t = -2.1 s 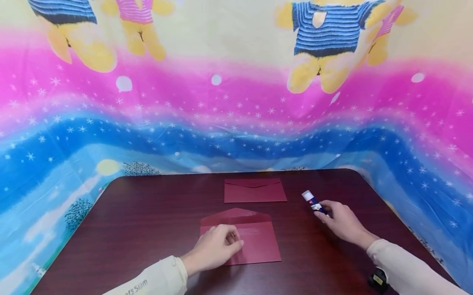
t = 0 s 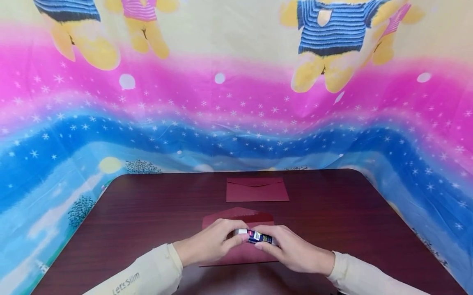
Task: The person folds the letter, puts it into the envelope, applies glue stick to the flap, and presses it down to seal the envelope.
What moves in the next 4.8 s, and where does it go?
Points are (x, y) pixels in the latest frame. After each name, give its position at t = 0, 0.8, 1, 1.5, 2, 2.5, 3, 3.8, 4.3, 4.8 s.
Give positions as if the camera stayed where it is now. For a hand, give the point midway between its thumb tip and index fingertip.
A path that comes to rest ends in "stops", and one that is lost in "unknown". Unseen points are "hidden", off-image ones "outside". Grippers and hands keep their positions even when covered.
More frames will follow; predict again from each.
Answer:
navy and white glue stick: (256, 237) (257, 236) (257, 236) (258, 232) (278, 223) (282, 223) (282, 225) (283, 221) (273, 219) (262, 221)
translucent glue stick cap: (242, 234) (242, 233) (242, 233) (239, 230) (203, 211) (179, 215) (164, 223) (164, 225) stops
left hand: (253, 241) (253, 238) (253, 235) (251, 233) (213, 209) (182, 215) (170, 226) (184, 208) (235, 214) (254, 218)
right hand: (252, 243) (252, 243) (253, 241) (253, 238) (275, 229) (279, 228) (280, 230) (280, 226) (270, 221) (261, 226)

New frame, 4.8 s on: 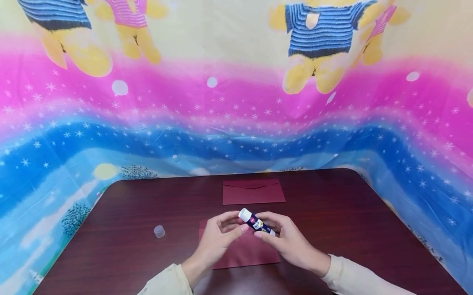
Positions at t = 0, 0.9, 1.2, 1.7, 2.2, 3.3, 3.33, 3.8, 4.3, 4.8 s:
navy and white glue stick: (256, 223) (249, 222) (249, 221) (249, 219) (249, 221) (260, 218) (260, 217) (262, 214) (257, 213) (239, 217)
left hand: (248, 220) (249, 219) (249, 218) (249, 216) (250, 218) (229, 225) (227, 225) (213, 244) (211, 252) (211, 252)
right hand: (255, 227) (262, 226) (261, 229) (262, 226) (263, 229) (267, 217) (267, 216) (267, 214) (259, 212) (238, 217)

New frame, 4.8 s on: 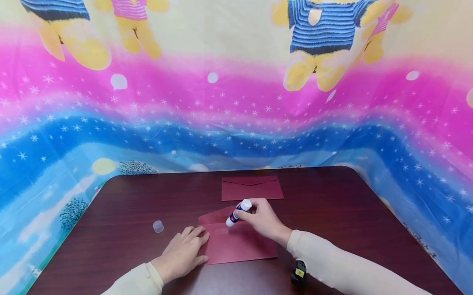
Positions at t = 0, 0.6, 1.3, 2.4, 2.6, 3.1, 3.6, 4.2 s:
navy and white glue stick: (238, 213) (221, 220) (217, 222) (232, 220) (236, 220) (247, 220) (255, 219) (256, 219)
right hand: (237, 213) (220, 222) (217, 226) (232, 224) (235, 225) (246, 224) (254, 223) (254, 223)

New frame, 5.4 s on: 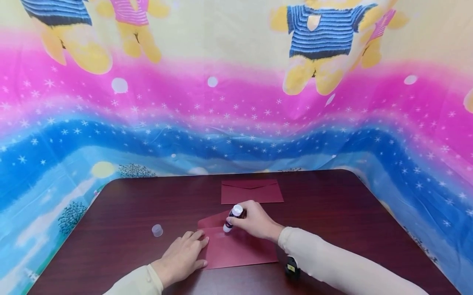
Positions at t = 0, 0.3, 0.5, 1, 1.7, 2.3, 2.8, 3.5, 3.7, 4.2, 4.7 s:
navy and white glue stick: (233, 219) (222, 225) (221, 224) (223, 225) (235, 225) (244, 225) (253, 224) (261, 217) (263, 214) (259, 217) (250, 215)
left hand: (210, 252) (210, 252) (209, 252) (209, 252) (209, 252) (210, 252) (209, 252) (209, 251) (209, 251) (213, 248) (229, 225)
right hand: (230, 222) (219, 229) (219, 230) (222, 231) (233, 232) (242, 231) (251, 230) (262, 219) (264, 215) (260, 217) (252, 216)

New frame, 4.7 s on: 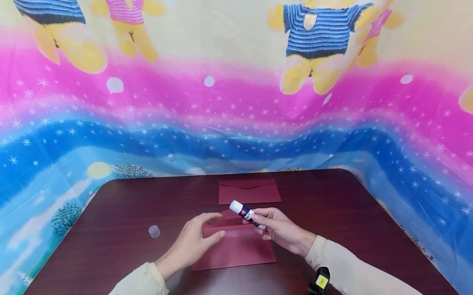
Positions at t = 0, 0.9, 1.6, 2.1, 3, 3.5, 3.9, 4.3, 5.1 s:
navy and white glue stick: (248, 215) (239, 218) (239, 217) (239, 219) (240, 220) (243, 225) (250, 232) (254, 229) (255, 228)
left hand: (226, 225) (237, 213) (235, 213) (237, 215) (238, 216) (242, 223) (249, 228) (250, 226) (202, 218)
right hand: (249, 216) (250, 226) (251, 227) (250, 228) (250, 231) (247, 230) (249, 235) (253, 233) (256, 233)

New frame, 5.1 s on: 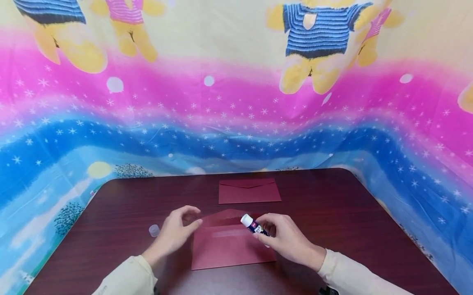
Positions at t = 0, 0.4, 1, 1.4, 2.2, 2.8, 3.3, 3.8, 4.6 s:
navy and white glue stick: (255, 227) (255, 227) (255, 226) (253, 224) (249, 235) (246, 237) (246, 240) (246, 235) (262, 227)
translucent glue stick cap: (154, 230) (160, 225) (169, 216) (194, 217) (227, 229) (230, 235) (233, 237) (234, 234) (251, 223)
left hand: (202, 218) (169, 224) (175, 219) (199, 216) (232, 231) (235, 238) (238, 240) (240, 237) (243, 230)
right hand: (255, 232) (256, 232) (255, 231) (253, 229) (245, 237) (243, 241) (242, 243) (242, 240) (261, 230)

